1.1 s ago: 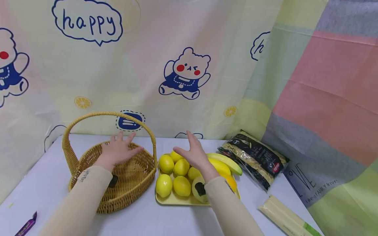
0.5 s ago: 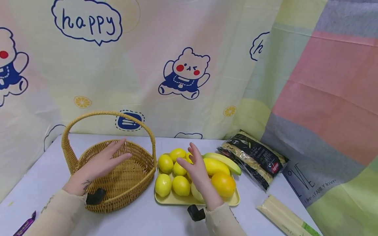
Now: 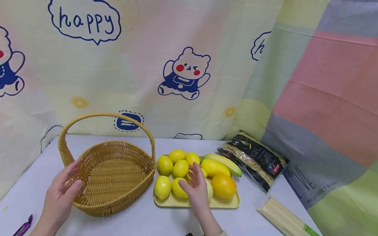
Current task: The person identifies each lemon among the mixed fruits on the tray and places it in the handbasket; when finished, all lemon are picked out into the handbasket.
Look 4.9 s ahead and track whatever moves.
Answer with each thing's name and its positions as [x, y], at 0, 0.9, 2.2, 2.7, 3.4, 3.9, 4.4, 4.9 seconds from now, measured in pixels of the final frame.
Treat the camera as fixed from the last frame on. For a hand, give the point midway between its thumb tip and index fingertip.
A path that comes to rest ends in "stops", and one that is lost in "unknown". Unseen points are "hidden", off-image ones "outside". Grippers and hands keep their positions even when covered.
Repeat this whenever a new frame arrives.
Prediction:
wicker basket with handle: [112, 176] [108, 181] [104, 189] stops
yellow lemon: [180, 187] [180, 187] [179, 187] [179, 185] [177, 181] [153, 181] [113, 191] [105, 200]
left hand: [95, 162] [82, 192] [71, 168] stops
right hand: [190, 164] [189, 173] [181, 177] [181, 178] [182, 172] [159, 172] [121, 181] [114, 185]

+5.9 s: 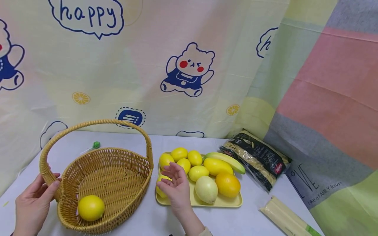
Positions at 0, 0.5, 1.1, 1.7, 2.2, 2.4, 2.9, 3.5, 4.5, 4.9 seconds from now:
pale yellow lemon: [162, 187] [162, 187] [162, 187] [165, 181] [166, 179] [168, 177] [162, 176] [128, 179] [109, 191] [120, 200]
left hand: [71, 168] [67, 166] [65, 161] stops
right hand: [169, 168] [176, 172] [174, 175] [169, 173] [169, 172] [171, 170] [168, 168] [137, 172] [118, 179] [121, 174]

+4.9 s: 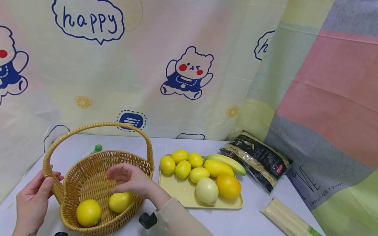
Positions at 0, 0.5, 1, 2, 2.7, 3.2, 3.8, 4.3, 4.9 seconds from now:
yellow lemon: [167, 165] [167, 165] [167, 165] [167, 165] [167, 161] [167, 162] [166, 162] [171, 154] [179, 151]
right hand: [122, 175] [140, 173] [171, 166] [173, 155] [170, 153] [171, 157] [171, 158] [176, 148] [183, 145]

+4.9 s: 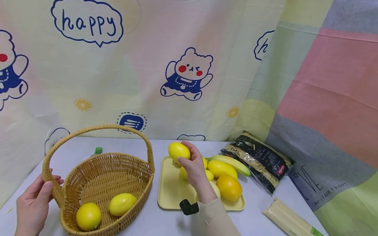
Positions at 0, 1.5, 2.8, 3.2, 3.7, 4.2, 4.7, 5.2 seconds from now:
yellow lemon: [179, 152] [111, 215] stops
yellow lemon: [184, 174] [184, 174] [184, 174] [184, 174] [187, 168] [181, 170] [175, 169] [171, 170]
right hand: [183, 147] [121, 198] [180, 149] [189, 152] [188, 155] [186, 158] [180, 162] [176, 163]

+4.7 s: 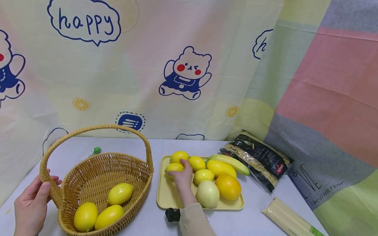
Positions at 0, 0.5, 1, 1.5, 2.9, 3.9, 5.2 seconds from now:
yellow lemon: [174, 169] [170, 169] [172, 166] [168, 166] [103, 195] [86, 194] [86, 194]
right hand: [179, 161] [175, 163] [176, 161] [170, 159] [111, 186] [128, 172] [181, 141]

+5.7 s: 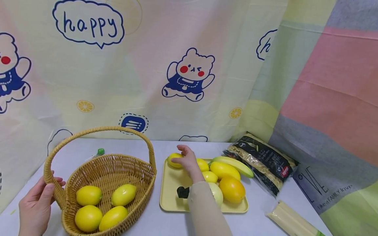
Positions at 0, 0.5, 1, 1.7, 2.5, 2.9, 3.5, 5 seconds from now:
yellow lemon: [175, 161] [170, 163] [171, 164] [176, 151] [141, 179] [130, 193] [133, 199] [135, 198]
right hand: [179, 150] [174, 156] [174, 157] [179, 145] [148, 172] [138, 186] [136, 184] [211, 155]

